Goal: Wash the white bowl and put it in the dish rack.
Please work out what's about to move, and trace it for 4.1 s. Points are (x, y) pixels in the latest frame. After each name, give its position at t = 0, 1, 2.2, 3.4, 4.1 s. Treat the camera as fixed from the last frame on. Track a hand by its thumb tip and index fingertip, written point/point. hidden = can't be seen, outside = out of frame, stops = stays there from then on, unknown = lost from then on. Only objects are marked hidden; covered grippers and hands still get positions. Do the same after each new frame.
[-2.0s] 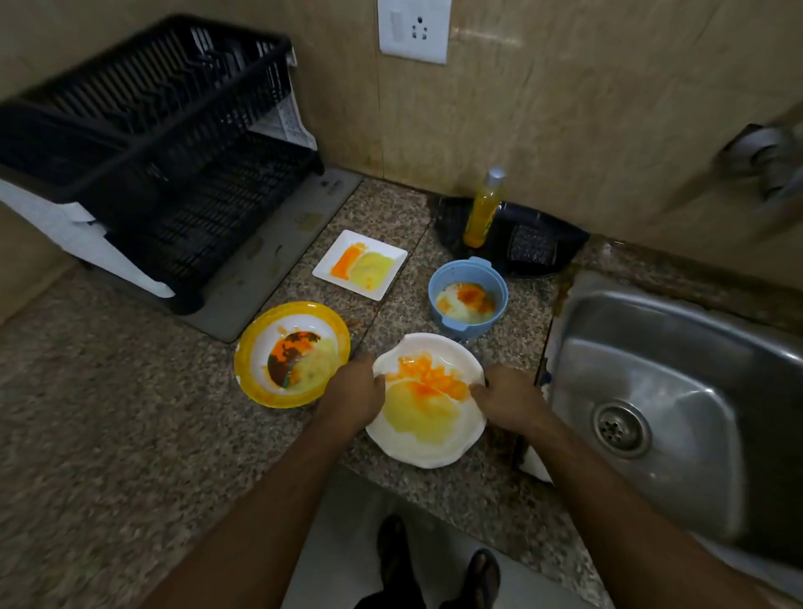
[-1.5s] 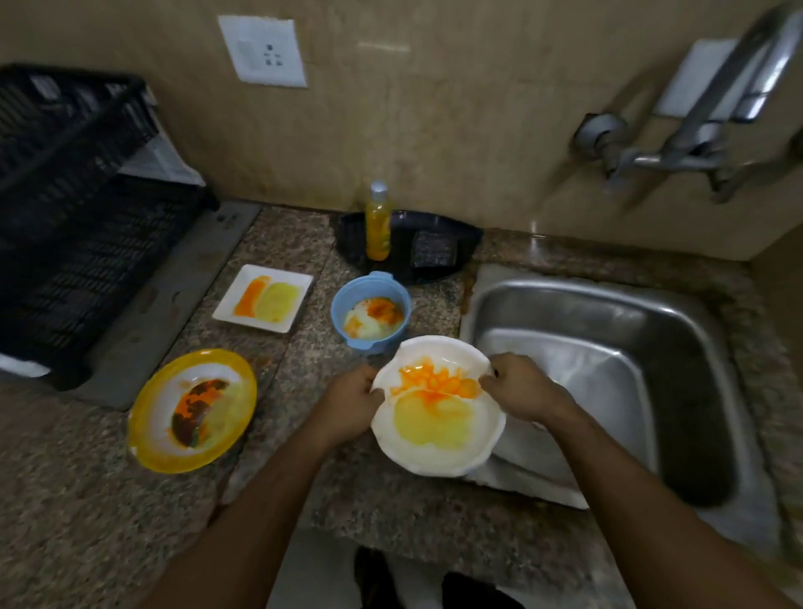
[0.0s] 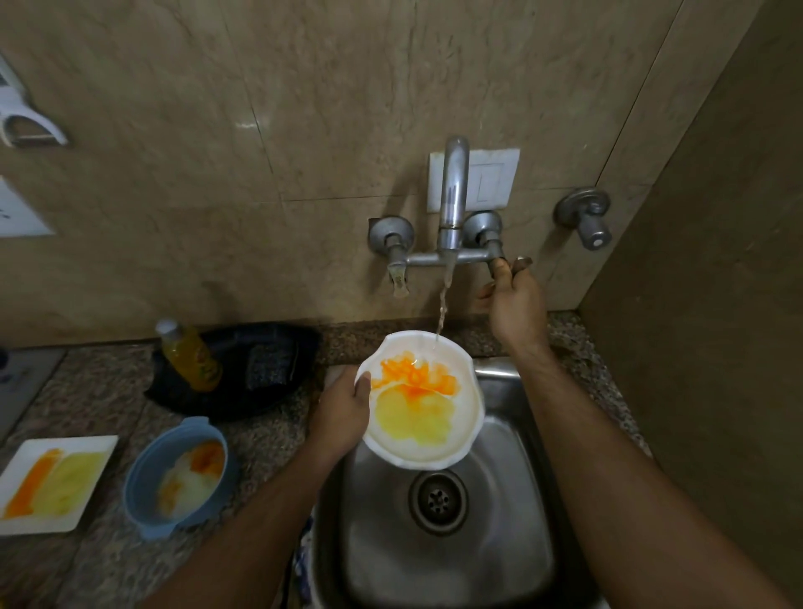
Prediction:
white scalloped bowl: (419, 401) (436, 403) (458, 384) (415, 395) (441, 410)
left hand: (366, 369)/(372, 375) (391, 362)/(399, 378) (411, 351)/(420, 358) (383, 384)/(401, 344) (404, 365)/(407, 373)
right hand: (504, 259)/(487, 281) (414, 435)/(414, 384) (399, 415)/(415, 364) (480, 409)/(464, 423) (438, 413)/(444, 381)

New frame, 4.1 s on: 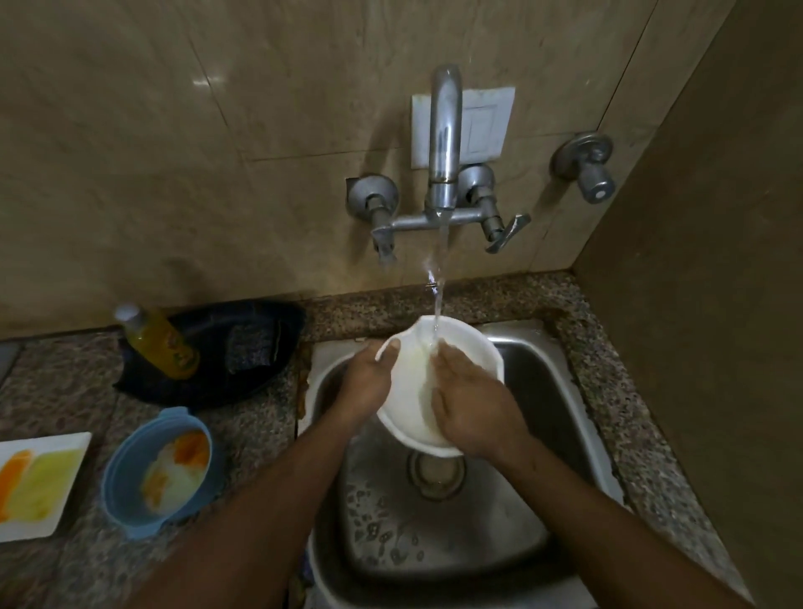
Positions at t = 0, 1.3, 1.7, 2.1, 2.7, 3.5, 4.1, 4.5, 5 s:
white scalloped bowl: (437, 384) (454, 352) (446, 383) (453, 374) (449, 365) (455, 349) (489, 337) (477, 338) (469, 338)
left hand: (395, 339)/(399, 347) (401, 323)/(415, 330) (414, 321)/(421, 332) (397, 326)/(409, 329) (398, 324)/(427, 339) (407, 301)/(423, 327) (434, 300)/(451, 321) (428, 303)/(456, 313) (419, 285)/(437, 312)
right hand: (435, 388)/(438, 353) (449, 417)/(416, 374) (442, 447)/(423, 391) (409, 396)/(414, 345) (430, 435)/(401, 373) (388, 378)/(400, 331) (418, 366)/(430, 320) (427, 386)/(423, 340) (406, 370)/(409, 324)

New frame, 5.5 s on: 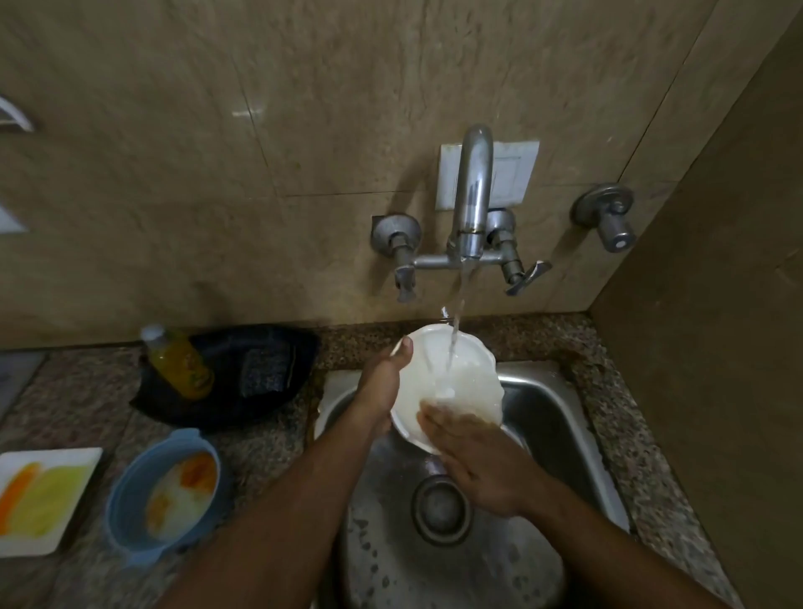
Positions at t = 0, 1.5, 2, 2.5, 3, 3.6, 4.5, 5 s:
white scalloped bowl: (447, 388) (488, 383) (465, 381) (446, 380) (433, 386) (443, 381) (448, 383) (436, 391)
left hand: (416, 333)/(423, 348) (437, 334)/(462, 354) (425, 330)/(446, 350) (417, 324)/(428, 346) (412, 327)/(418, 350) (398, 359)/(403, 364) (408, 342)/(415, 350) (398, 350)/(402, 354)
right hand: (437, 456)/(423, 410) (423, 412)/(430, 363) (446, 437)/(434, 388) (420, 464)/(415, 406) (448, 479)/(420, 427) (424, 468)/(411, 418) (425, 454)/(423, 399) (445, 434)/(453, 385)

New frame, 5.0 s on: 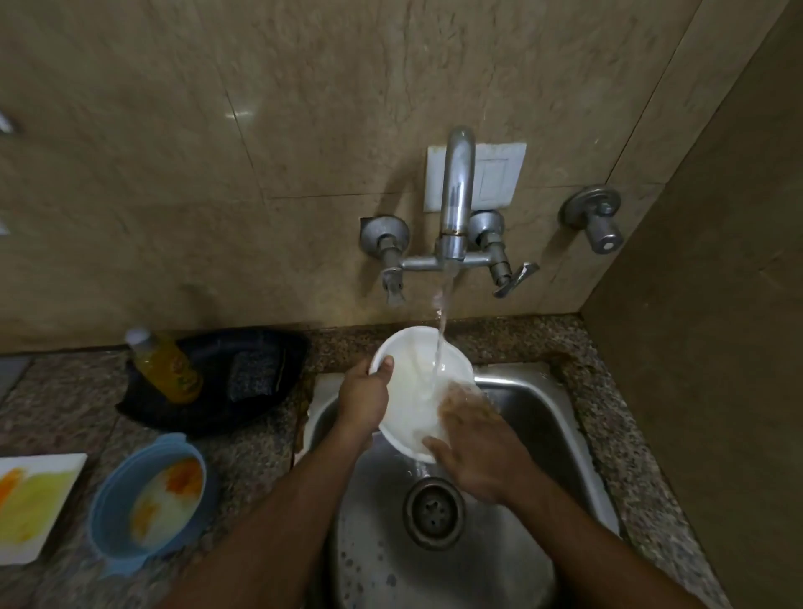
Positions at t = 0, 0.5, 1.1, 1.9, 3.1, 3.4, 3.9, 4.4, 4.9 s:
white scalloped bowl: (425, 394) (433, 411) (461, 412) (454, 395) (435, 416) (433, 413) (422, 418) (419, 421) (426, 429)
left hand: (387, 353)/(391, 357) (395, 362)/(398, 374) (419, 357)/(429, 385) (419, 347)/(427, 356) (392, 392)/(401, 391) (386, 376)/(400, 381) (387, 354)/(401, 376) (371, 364)/(384, 382) (417, 348)/(411, 383)
right hand: (433, 438)/(442, 388) (420, 434)/(435, 380) (416, 439)/(415, 386) (502, 394)/(483, 371) (482, 451)/(480, 411) (459, 453)/(453, 399) (435, 375)/(427, 354) (445, 371)/(437, 357) (430, 349)/(431, 382)

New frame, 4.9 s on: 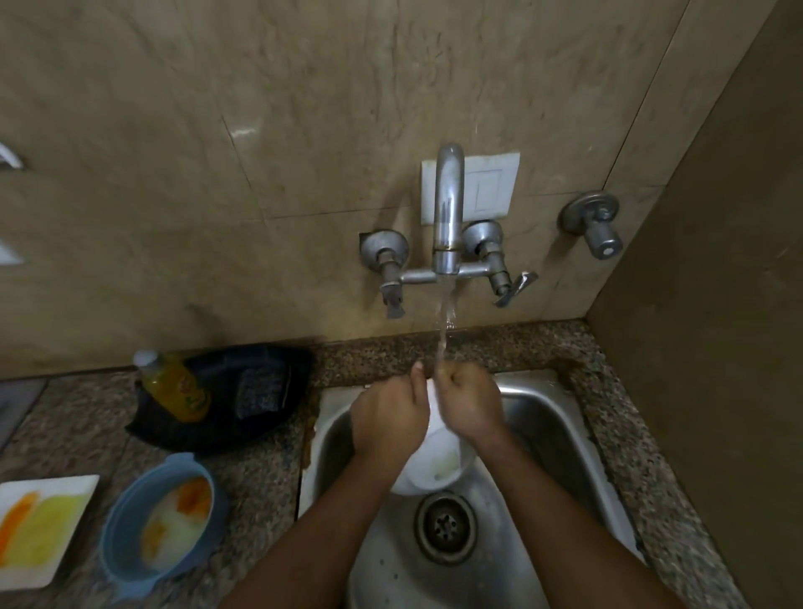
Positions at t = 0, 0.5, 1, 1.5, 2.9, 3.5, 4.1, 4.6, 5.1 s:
white scalloped bowl: (432, 442) (422, 431) (426, 432) (428, 435) (433, 415) (423, 431) (410, 418) (426, 427) (421, 420)
left hand: (419, 361)/(415, 396) (385, 361)/(388, 392) (383, 364)/(392, 393) (380, 371)/(394, 399) (373, 360)/(385, 389) (370, 371)/(385, 400) (341, 392)/(353, 402) (370, 362)/(382, 376) (377, 350)/(388, 381)
right hand: (434, 361)/(436, 394) (439, 381)/(437, 360) (428, 413)/(429, 369) (437, 417)/(442, 372) (410, 428)/(409, 376) (435, 408)/(442, 362) (433, 407)/(452, 359) (462, 358)/(450, 379) (433, 398)/(443, 354)

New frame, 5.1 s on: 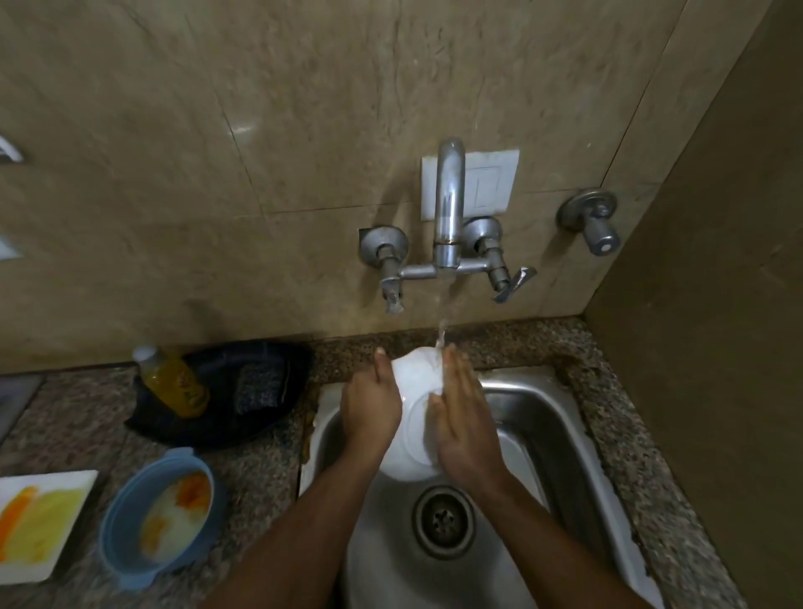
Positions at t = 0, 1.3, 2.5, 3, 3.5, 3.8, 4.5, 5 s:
white scalloped bowl: (420, 414) (413, 411) (413, 411) (414, 409) (410, 409) (419, 415) (414, 413) (406, 397)
left hand: (377, 346)/(387, 376) (353, 360)/(370, 378) (370, 350)/(381, 374) (369, 354)/(382, 379) (342, 392)/(351, 385) (356, 357)/(370, 368) (356, 372)/(367, 385) (348, 371)/(363, 376)
right hand: (432, 393)/(443, 349) (414, 406)/(419, 355) (422, 387)/(430, 345) (425, 388)/(435, 344) (451, 378)/(450, 349) (466, 351)/(453, 375) (432, 398)/(440, 354) (424, 393)/(442, 345)

